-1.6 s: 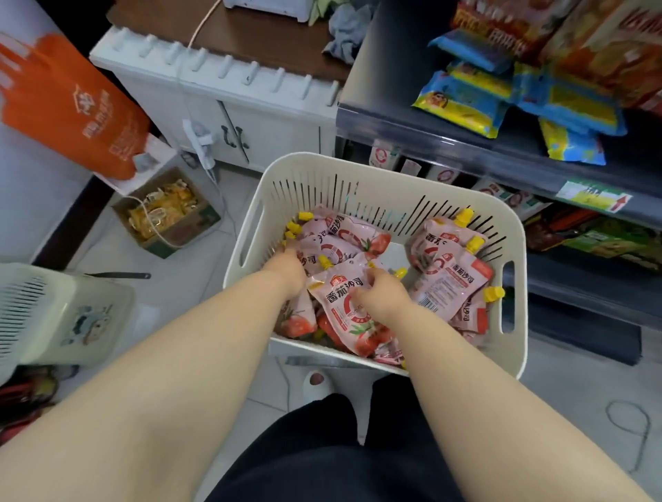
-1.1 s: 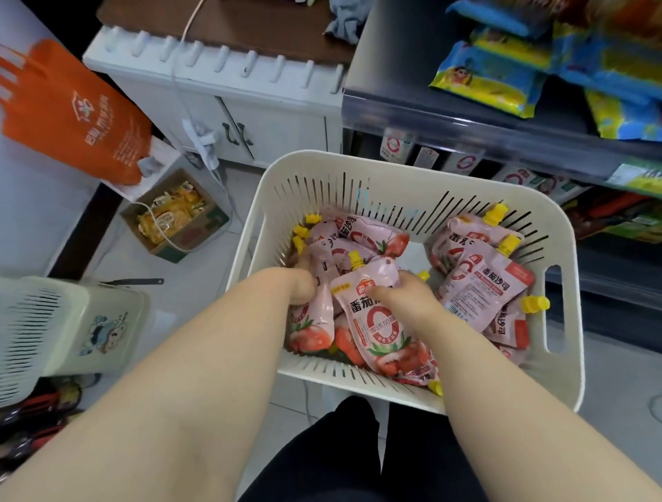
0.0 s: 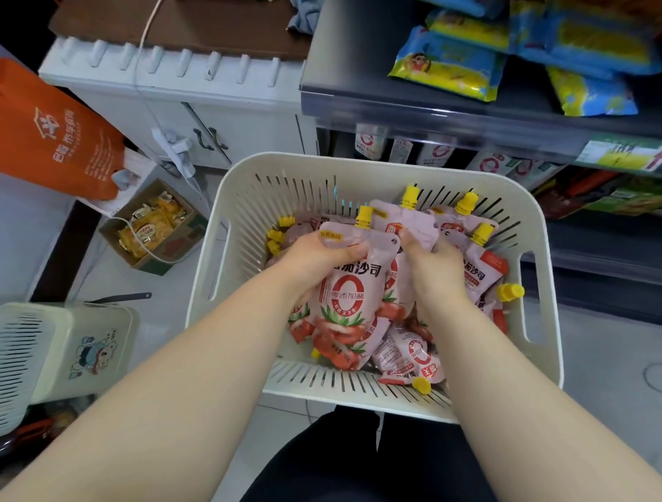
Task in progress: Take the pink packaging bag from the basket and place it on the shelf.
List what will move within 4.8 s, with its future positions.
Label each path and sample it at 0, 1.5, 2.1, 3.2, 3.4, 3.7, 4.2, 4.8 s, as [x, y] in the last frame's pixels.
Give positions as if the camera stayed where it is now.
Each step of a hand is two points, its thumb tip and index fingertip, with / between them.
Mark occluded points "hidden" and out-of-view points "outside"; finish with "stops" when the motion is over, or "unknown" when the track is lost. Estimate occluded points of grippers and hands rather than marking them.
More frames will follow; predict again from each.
pink ketchup pouch with yellow cap: [350, 288] [460, 145] hidden hidden hidden hidden hidden hidden
pink ketchup pouch with yellow cap: [401, 254] outside hidden hidden hidden hidden hidden hidden
left hand: [371, 251]/[359, 244] [475, 61]/[528, 27] unknown
right hand: [402, 226]/[399, 236] outside unknown

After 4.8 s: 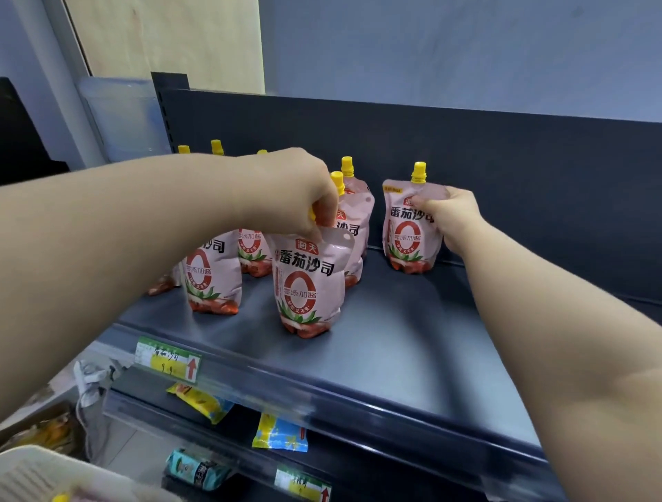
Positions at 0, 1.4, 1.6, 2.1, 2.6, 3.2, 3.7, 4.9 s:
pink ketchup pouch with yellow cap: [308, 282] [347, 223] [339, 223] [326, 251] [303, 271] [305, 273] [308, 274] [312, 277]
left hand: [328, 235]/[333, 226] [315, 260]/[321, 276] [302, 259]/[313, 262] [282, 239]/[281, 224] [267, 204]/[287, 209] [269, 220]/[294, 224] [265, 232]/[292, 236] [267, 235]/[294, 238]
right hand: [410, 198]/[414, 192] [358, 192]/[349, 201] [349, 193]/[343, 202] [326, 219]/[322, 237] [314, 221]/[295, 247] [353, 228]/[337, 257] [355, 231]/[355, 240] [362, 231]/[367, 224]

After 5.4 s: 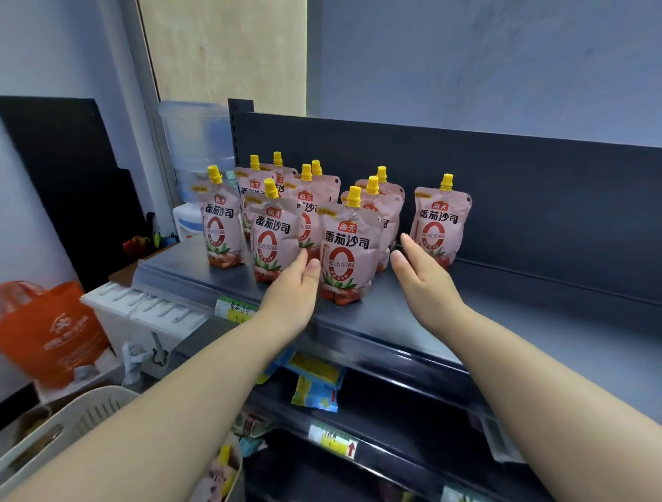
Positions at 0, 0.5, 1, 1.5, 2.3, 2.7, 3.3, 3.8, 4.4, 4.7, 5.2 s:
pink ketchup pouch with yellow cap: hidden hidden outside outside outside outside [121, 491] [120, 453] [111, 429] [107, 433] [94, 419]
pink ketchup pouch with yellow cap: hidden hidden hidden hidden hidden hidden outside outside outside outside [69, 501]
left hand: [316, 256]/[307, 243] [276, 445]/[262, 373] outside outside/[13, 471] outside/[125, 501] outside/[139, 486] [131, 455]/[128, 453] [121, 423]/[113, 442] [102, 400]/[94, 425] [99, 402]/[88, 430] [86, 395]/[83, 405]
right hand: [394, 251]/[399, 228] [329, 410]/[338, 343] outside/[186, 462] outside outside outside [134, 455]/[142, 451] [149, 474]/[146, 486] outside outside outside

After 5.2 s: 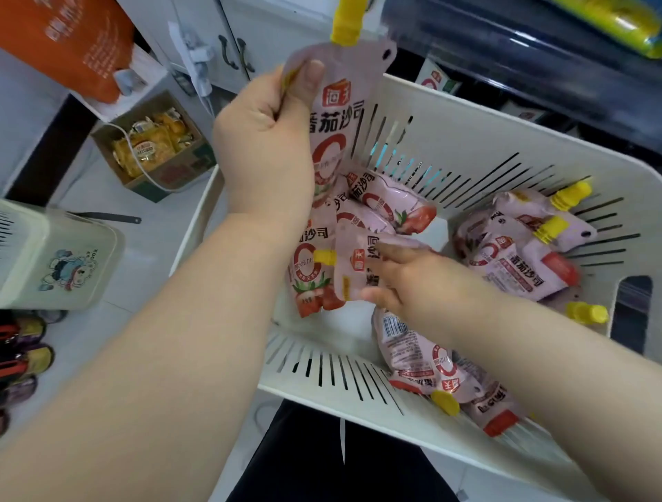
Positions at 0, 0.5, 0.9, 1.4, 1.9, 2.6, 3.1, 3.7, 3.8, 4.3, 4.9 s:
pink ketchup pouch with yellow cap: [331, 124] [338, 130] [342, 133] [350, 108] [362, 228] [370, 228] hidden hidden hidden hidden hidden
pink ketchup pouch with yellow cap: [372, 264] [383, 255] [369, 263] [381, 265] [410, 261] [437, 256] hidden hidden hidden hidden hidden
left hand: [314, 59]/[330, 84] [322, 60]/[338, 73] [334, 69]/[349, 75] [318, 52]/[331, 28] [375, 180]/[374, 190] [381, 181]/[364, 205] unknown
right hand: [354, 290]/[366, 261] [339, 276]/[346, 221] [347, 260]/[358, 206] [353, 261]/[373, 250] [434, 221]/[426, 252] [441, 208]/[443, 219] unknown

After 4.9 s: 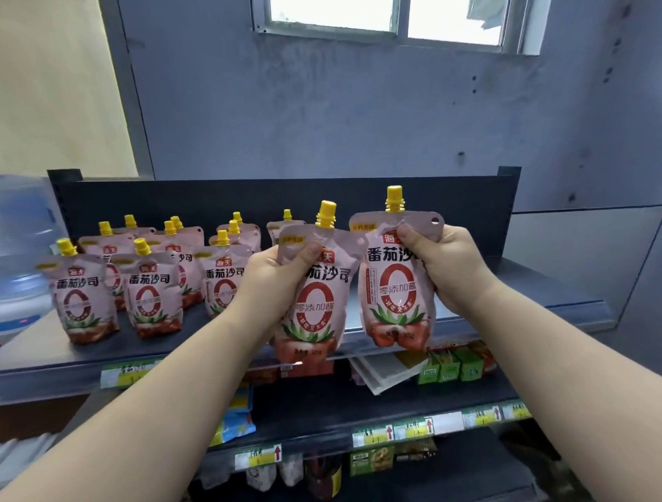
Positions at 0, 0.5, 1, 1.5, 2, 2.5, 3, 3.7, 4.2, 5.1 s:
pink ketchup pouch with yellow cap: [316, 296] [327, 259] [295, 244] [298, 258] [299, 233] stops
pink ketchup pouch with yellow cap: [396, 281] [377, 258] [364, 246] [355, 253] [339, 231] [331, 236] [313, 262] [294, 282] [300, 279] [295, 278]
left hand: [319, 242]/[325, 258] [332, 226]/[329, 227] [284, 220]/[287, 218] [293, 235]/[294, 218] [334, 263]/[336, 271] [321, 270]/[323, 268] [301, 237]/[303, 233] [270, 244]/[278, 240] [287, 243]/[280, 222] [272, 453]/[250, 412]
right hand: [400, 226]/[392, 235] [375, 219]/[370, 227] [363, 213]/[358, 221] [355, 221]/[351, 227] [343, 201]/[340, 205] [338, 206]/[332, 210] [314, 230]/[307, 232] [302, 255]/[293, 264] [310, 246]/[304, 241] [301, 444]/[304, 384]

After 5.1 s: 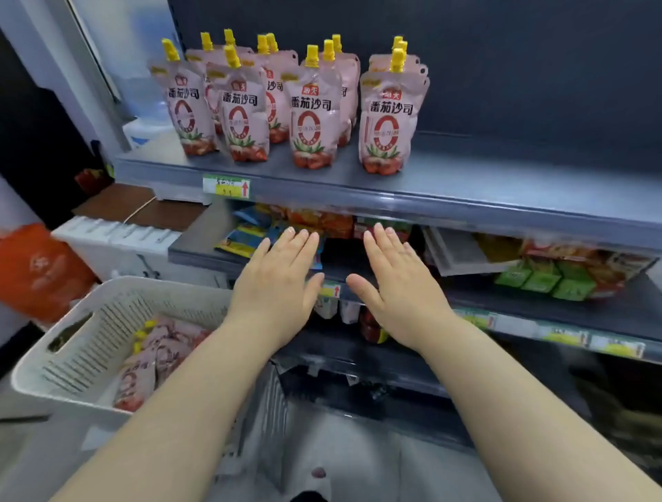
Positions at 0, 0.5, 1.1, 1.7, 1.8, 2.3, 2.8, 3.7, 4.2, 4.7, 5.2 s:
pink ketchup pouch with yellow cap: hidden hidden [209, 358] [209, 358] [212, 360] [176, 350] [163, 346] [125, 309] [126, 305] [122, 304] [130, 299]
pink ketchup pouch with yellow cap: [136, 380] [136, 380] [136, 380] [136, 380] [136, 380] [136, 380] [136, 380] [120, 379] [115, 378] [114, 377] [123, 366]
left hand: [322, 271]/[311, 236] [190, 344]/[179, 306] [103, 348]/[108, 324] [127, 348]/[130, 327] [129, 348]/[132, 327] [189, 339]/[199, 345] [168, 316]/[172, 324] [128, 291]/[134, 299] [127, 285]/[136, 292] [127, 284]/[131, 291] [124, 279]/[135, 278]
right hand: [348, 272]/[367, 225] [216, 351]/[238, 298] [161, 368]/[200, 339] [208, 346]/[225, 338] [218, 346]/[231, 340] [174, 333]/[170, 328] [177, 329]/[176, 326] [119, 378]/[143, 388] [84, 406]/[116, 400] [100, 416]/[107, 403] [114, 400]/[122, 391]

